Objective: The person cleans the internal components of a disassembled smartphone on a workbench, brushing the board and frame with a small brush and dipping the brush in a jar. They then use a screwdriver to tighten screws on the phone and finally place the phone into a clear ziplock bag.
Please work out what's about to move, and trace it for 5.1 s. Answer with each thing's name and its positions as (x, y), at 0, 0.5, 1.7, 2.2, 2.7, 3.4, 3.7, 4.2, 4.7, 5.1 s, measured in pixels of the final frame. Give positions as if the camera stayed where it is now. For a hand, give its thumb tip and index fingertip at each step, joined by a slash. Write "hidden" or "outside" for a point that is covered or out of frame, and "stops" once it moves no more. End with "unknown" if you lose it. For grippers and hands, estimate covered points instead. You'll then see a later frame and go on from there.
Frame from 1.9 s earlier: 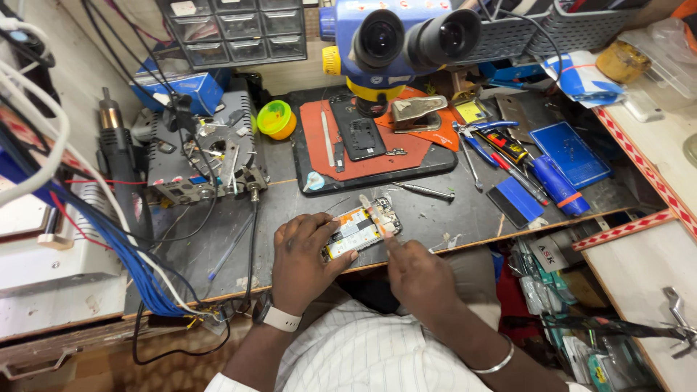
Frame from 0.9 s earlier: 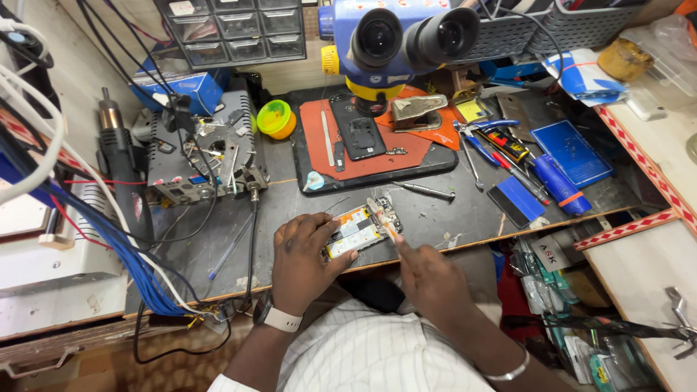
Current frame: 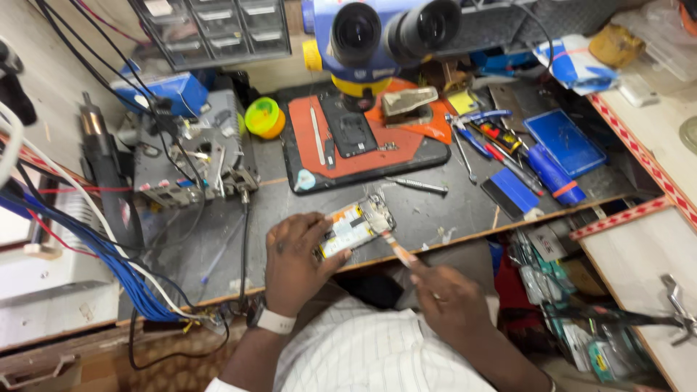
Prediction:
orange and white toothbrush: (402, 255) (404, 240) (400, 255) (391, 249) (407, 243) (388, 229) (384, 225) (386, 218) (399, 212) (414, 219)
right hand: (416, 281)/(410, 258) (417, 268)/(412, 245) (416, 281)/(410, 256) (409, 275)/(402, 252) (413, 273)/(408, 251) (400, 255)/(393, 234) (394, 250)/(389, 231) (398, 245)/(391, 226) (410, 237)/(405, 218) (423, 243)/(420, 225)

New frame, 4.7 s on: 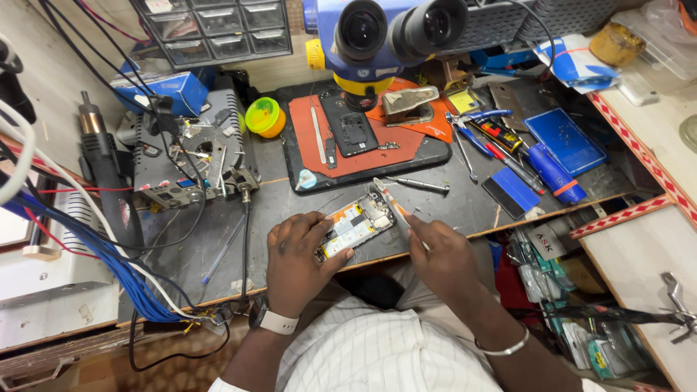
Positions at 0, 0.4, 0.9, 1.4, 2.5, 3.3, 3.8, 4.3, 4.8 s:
orange and white toothbrush: (400, 211) (415, 218) (407, 239) (410, 241) (393, 240) (401, 206) (408, 199) (404, 191) (400, 189)
left hand: (351, 254)/(330, 221) (352, 254)/(331, 222) (352, 252)/(331, 220) (352, 251)/(331, 219) (351, 253)/(331, 221) (343, 246)/(314, 209) (320, 235)/(306, 215) (317, 236)/(310, 237) (312, 237)/(305, 238)
right hand: (411, 237)/(406, 218) (423, 243)/(421, 224) (420, 271)/(415, 248) (422, 273)/(416, 250) (409, 264)/(403, 242) (412, 226)/(412, 207) (424, 209)/(427, 197) (422, 203)/(426, 197) (417, 202)/(420, 197)

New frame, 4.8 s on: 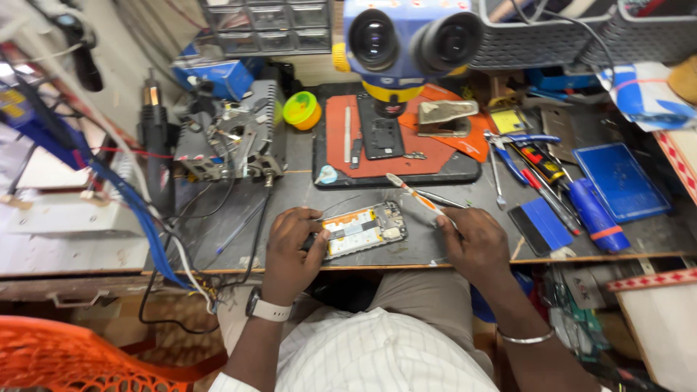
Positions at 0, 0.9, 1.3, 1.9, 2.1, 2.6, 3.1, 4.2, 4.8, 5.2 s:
orange and white toothbrush: (425, 201) (417, 217) (417, 213) (418, 209) (415, 210) (416, 210) (401, 210) stops
silver precision screwdriver: (441, 200) (441, 200) (441, 200) (441, 200) (441, 200) (441, 200) (441, 199) (419, 210) (435, 218) (420, 228)
left hand: (326, 232)/(319, 231) (327, 229)/(324, 225) (332, 231)/(330, 227) (331, 234)/(329, 231) (341, 238)/(332, 230) (360, 262)/(343, 228) (359, 262)/(342, 226) (373, 202)/(369, 194) (373, 211)/(370, 202) (372, 210)/(371, 201)
right hand: (439, 218)/(444, 213) (437, 224)/(447, 218) (433, 229)/(451, 218) (433, 233)/(452, 222) (433, 234)/(449, 222) (447, 223)/(453, 218) (462, 213)/(473, 197) (441, 212)/(445, 206) (426, 214)/(424, 207) (411, 226)/(411, 220)

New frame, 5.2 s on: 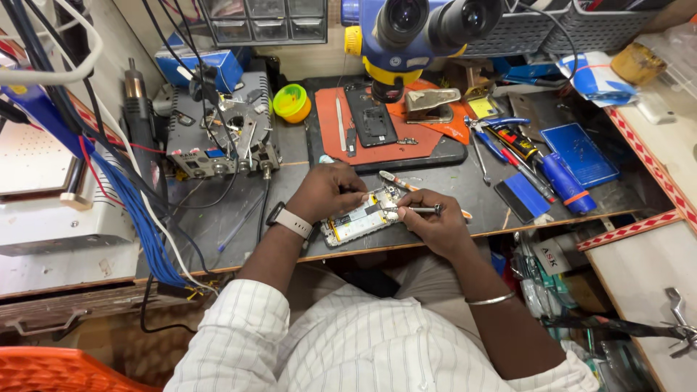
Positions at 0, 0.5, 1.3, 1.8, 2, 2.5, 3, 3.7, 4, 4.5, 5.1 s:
silver precision screwdriver: (416, 209) (414, 212) (420, 216) (426, 205) (421, 205) (418, 206) (417, 202) (428, 198) (424, 199) (419, 206) (440, 215)
left hand: (363, 200)/(361, 191) (367, 198)/(362, 192) (367, 195)/(362, 191) (325, 157)/(320, 159) (318, 190)/(312, 186) (297, 215)/(295, 211) (295, 210)/(293, 205) (339, 221)/(338, 216) (348, 224)/(344, 205) (382, 228)/(378, 221) (369, 231)/(366, 226)
right hand: (401, 212)/(400, 207) (402, 216)/(402, 213) (404, 219)/(405, 216) (410, 206)/(407, 200) (405, 207)/(402, 199) (403, 207)/(399, 199) (405, 202)/(399, 194) (409, 206)/(408, 188) (407, 210)/(406, 190) (400, 216)/(398, 201) (427, 209)/(418, 197)

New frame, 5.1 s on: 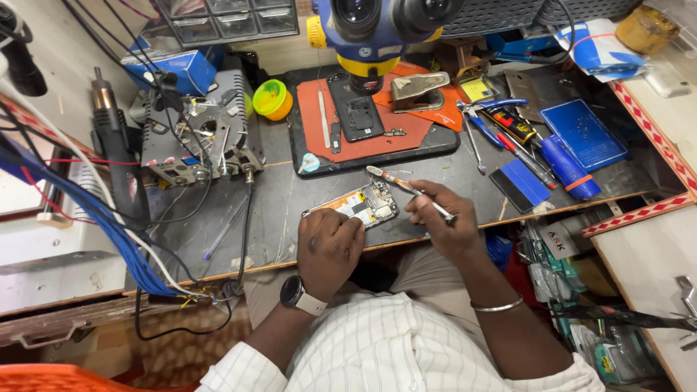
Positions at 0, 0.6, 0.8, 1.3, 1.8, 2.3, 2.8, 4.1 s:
silver precision screwdriver: (436, 207) (432, 211) (431, 214) (427, 221) stops
right hand: (421, 201)/(413, 188) (412, 206)/(405, 196) (409, 214)/(408, 203) (405, 226)/(409, 217) stops

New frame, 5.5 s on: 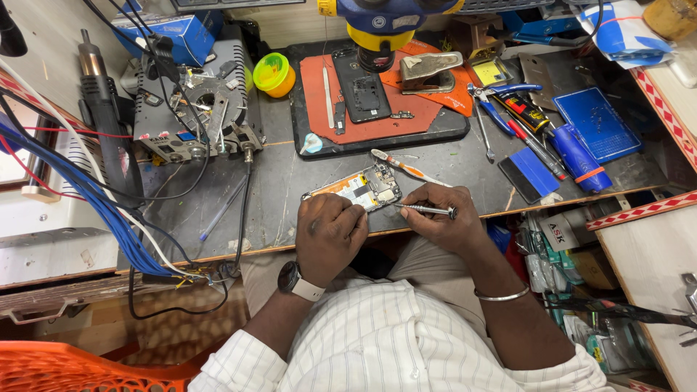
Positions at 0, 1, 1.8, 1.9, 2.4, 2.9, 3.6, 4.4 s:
silver precision screwdriver: (426, 209) (425, 211) (419, 229) (418, 229) (422, 219) (421, 224) stops

